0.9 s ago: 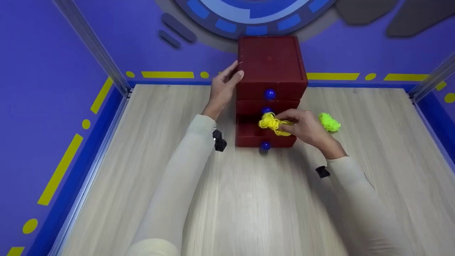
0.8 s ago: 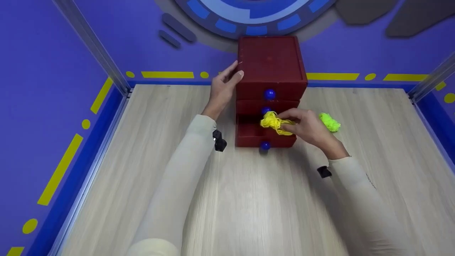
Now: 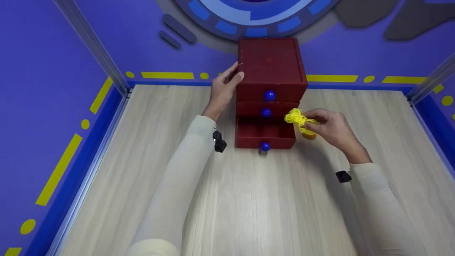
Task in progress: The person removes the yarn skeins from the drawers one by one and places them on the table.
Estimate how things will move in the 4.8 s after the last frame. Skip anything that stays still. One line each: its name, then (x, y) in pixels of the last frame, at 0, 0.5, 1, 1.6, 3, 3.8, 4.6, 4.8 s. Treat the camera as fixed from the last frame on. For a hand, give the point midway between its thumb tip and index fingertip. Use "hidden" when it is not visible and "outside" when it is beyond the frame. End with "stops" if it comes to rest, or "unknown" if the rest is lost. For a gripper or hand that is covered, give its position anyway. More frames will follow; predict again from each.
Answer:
yellow yarn skein: (300, 122) (322, 119) (343, 114) (350, 121) (345, 123) stops
right hand: (305, 124) (325, 120) (346, 116) (354, 122) (349, 115) (315, 120) (285, 142) (280, 148)

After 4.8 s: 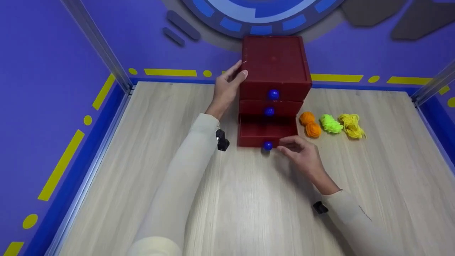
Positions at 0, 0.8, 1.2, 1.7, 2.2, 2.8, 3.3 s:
dark red drawer with blue knob: (268, 137) (268, 138) (267, 137) (266, 132) (266, 127) (266, 122) (266, 121)
right hand: (282, 147) (275, 149) (273, 148) (272, 143) (271, 135) (271, 129) (272, 126)

